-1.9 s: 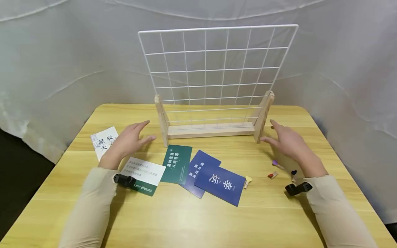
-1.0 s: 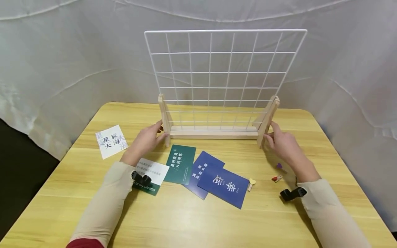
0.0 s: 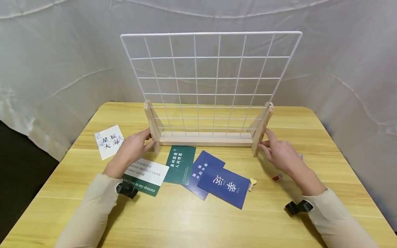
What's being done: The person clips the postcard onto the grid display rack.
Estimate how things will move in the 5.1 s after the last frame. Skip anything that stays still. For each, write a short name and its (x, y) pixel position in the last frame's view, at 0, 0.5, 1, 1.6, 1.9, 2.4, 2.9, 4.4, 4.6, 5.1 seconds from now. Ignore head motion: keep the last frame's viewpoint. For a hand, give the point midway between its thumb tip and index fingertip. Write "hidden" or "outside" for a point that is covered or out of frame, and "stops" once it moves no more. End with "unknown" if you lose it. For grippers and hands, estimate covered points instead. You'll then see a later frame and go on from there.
blue postcard with two large characters: (224, 185) (224, 185) (224, 185) (224, 185) (224, 185) (228, 188) (227, 190) (223, 179) (224, 174) (226, 161)
wooden clip with yellow heart: (252, 184) (252, 184) (252, 184) (252, 184) (252, 184) (251, 186) (252, 185) (251, 179) (252, 174) (256, 163)
left hand: (157, 135) (165, 145) (194, 150) (222, 173) (230, 177) (231, 180) (230, 184) (230, 165) (229, 160) (226, 150)
right hand: (262, 138) (261, 139) (264, 146) (253, 176) (251, 181) (251, 183) (252, 183) (255, 178) (255, 174) (258, 162)

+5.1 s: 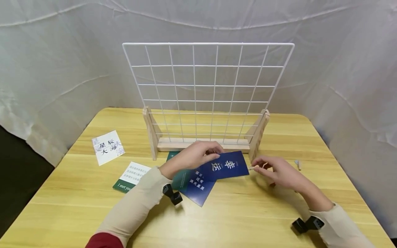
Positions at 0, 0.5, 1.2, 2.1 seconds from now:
blue postcard with two large characters: (223, 166) (229, 149) (239, 127) (248, 103)
wooden clip with yellow heart: (253, 168) (258, 152) (266, 120) (271, 85)
left hand: (223, 155) (221, 142) (225, 123) (232, 102)
right hand: (254, 167) (262, 150) (268, 118) (274, 81)

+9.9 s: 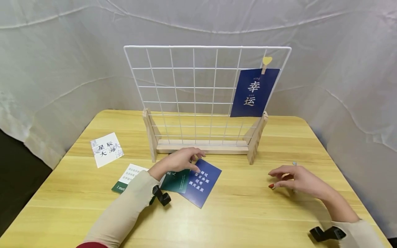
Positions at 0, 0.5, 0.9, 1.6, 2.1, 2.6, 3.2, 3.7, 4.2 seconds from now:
right hand: (273, 179) (271, 185) (271, 186) (272, 185) (270, 185) (272, 183) (270, 187) (268, 189) (266, 187)

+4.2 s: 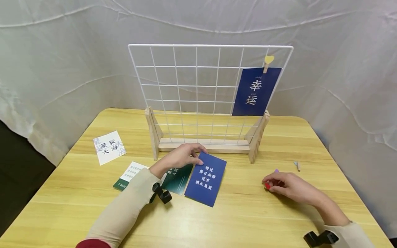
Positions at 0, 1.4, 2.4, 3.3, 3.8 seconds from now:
blue postcard with four lines of text: (206, 179) (210, 161) (216, 140) (217, 122) (216, 115)
wooden clip with red heart: (267, 185) (263, 156) (256, 136) (249, 114) (246, 103)
left hand: (206, 157) (207, 140) (207, 122) (206, 105) (204, 97)
right hand: (267, 186) (260, 157) (254, 137) (249, 114) (248, 102)

